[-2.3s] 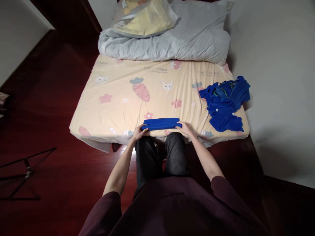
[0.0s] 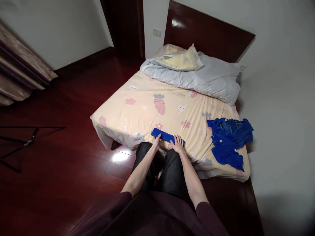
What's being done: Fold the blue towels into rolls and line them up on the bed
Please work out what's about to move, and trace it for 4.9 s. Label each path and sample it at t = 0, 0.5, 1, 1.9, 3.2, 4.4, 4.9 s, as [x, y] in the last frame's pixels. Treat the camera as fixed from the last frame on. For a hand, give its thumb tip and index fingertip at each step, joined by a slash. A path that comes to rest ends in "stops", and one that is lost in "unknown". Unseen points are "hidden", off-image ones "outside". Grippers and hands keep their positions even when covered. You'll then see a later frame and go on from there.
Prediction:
rolled blue towel: [167, 137] [169, 127] [143, 108] [124, 106] stops
blue towel with white tag: [228, 156] [228, 156] [228, 156] [228, 156] [228, 156] hidden [207, 173]
left hand: [162, 133]/[161, 134] [167, 124]/[165, 120] [143, 125]/[141, 119] [125, 117]/[124, 113] [151, 172]/[154, 171] [155, 172]/[157, 172] [174, 168]/[175, 155]
right hand: [172, 141]/[175, 136] [165, 127]/[168, 119] [130, 104]/[138, 100] [110, 100]/[119, 94] [199, 159]/[200, 157] unknown

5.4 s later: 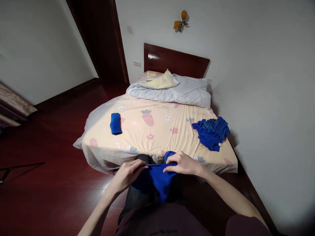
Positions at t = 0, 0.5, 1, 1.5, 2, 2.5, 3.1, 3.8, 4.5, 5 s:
blue towel with white tag: [158, 178] [141, 180] [137, 164] [147, 153] [150, 148] [153, 158] [163, 131] [158, 131] [159, 138] [159, 139]
left hand: [145, 165]/[145, 167] [80, 171]/[83, 170] [74, 150]/[80, 147] [87, 138]/[92, 137] [86, 136]/[88, 135] [86, 148]/[87, 149] [114, 119]/[118, 118] [121, 138]/[126, 136] [123, 143]/[125, 142] [118, 130]/[116, 126]
right hand: [163, 170]/[167, 168] [179, 197]/[186, 190] [191, 161]/[192, 163] [207, 149]/[206, 150] [209, 146]/[210, 147] [214, 147]/[215, 149] [200, 121]/[200, 122] [192, 140]/[190, 139] [189, 154]/[188, 149] [189, 155]/[190, 147]

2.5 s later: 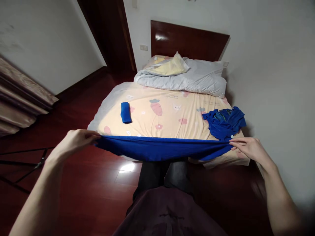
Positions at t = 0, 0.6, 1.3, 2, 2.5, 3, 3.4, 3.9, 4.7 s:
blue towel with white tag: [162, 148] [172, 122] [167, 122] [168, 129] [168, 129] [166, 128] [165, 128] [164, 133] [165, 126]
left hand: [99, 136]/[101, 137] [123, 108]/[127, 107] [131, 127]/[136, 126] [134, 132]/[135, 131] [128, 119]/[126, 116] [133, 130]/[134, 128] [134, 126]/[133, 127] unknown
right hand: [229, 142]/[229, 143] [213, 112]/[213, 113] [202, 132]/[200, 131] [198, 145]/[197, 141] [197, 146]/[199, 139] [199, 147]/[197, 141] [204, 136]/[201, 134] [196, 121]/[196, 121] [180, 123]/[181, 119]

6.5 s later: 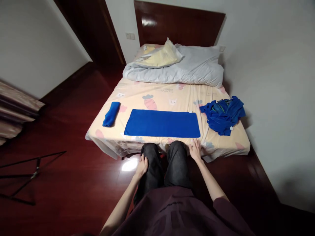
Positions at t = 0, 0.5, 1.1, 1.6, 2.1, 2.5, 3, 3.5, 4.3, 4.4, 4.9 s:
blue towel with white tag: [162, 123] [162, 123] [162, 123] [162, 123] [159, 124] [160, 122] [163, 117] [164, 112] [177, 112] [179, 114] [175, 124]
right hand: [190, 145]/[192, 139] [173, 149]/[173, 143] [174, 141]/[174, 141] [167, 112]/[165, 111] [163, 112]/[164, 112] [164, 107]/[164, 106] [167, 95]/[168, 95] [185, 90]/[186, 89] [222, 101]/[224, 95] [221, 104]/[225, 97] [218, 107]/[222, 103]

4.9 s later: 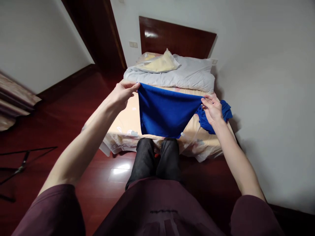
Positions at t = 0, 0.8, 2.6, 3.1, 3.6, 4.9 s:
blue towel with white tag: [166, 111] [165, 129] [163, 119] [162, 122] [162, 123] [162, 127]
left hand: [141, 83]/[139, 87] [129, 112]/[128, 114] [149, 127]/[147, 131] [150, 134]/[147, 137] [153, 119]/[149, 123] [152, 111]/[153, 110]
right hand: [200, 98]/[204, 97] [197, 120]/[201, 119] [177, 129]/[180, 131] [175, 135]/[180, 135] [174, 123]/[177, 123] [172, 112]/[173, 111]

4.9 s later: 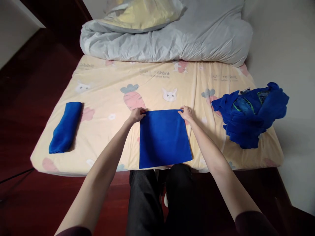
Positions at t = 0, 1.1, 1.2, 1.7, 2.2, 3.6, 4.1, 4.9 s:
blue towel with white tag: [164, 138] [162, 131] [162, 131] [162, 131] [162, 131] [162, 136] [162, 135] [163, 138]
left hand: [145, 115]/[145, 112] [155, 135]/[152, 124] [158, 141]/[156, 130] [149, 169]/[144, 156] [146, 171]/[142, 159] [136, 166]/[141, 160] [137, 161]/[138, 157] [136, 161]/[136, 158]
right hand: [178, 112]/[179, 110] [172, 129]/[174, 119] [169, 137]/[168, 126] [177, 160]/[180, 149] [188, 166]/[191, 153] [187, 160]/[181, 157] [186, 155]/[186, 152] [188, 155]/[189, 161]

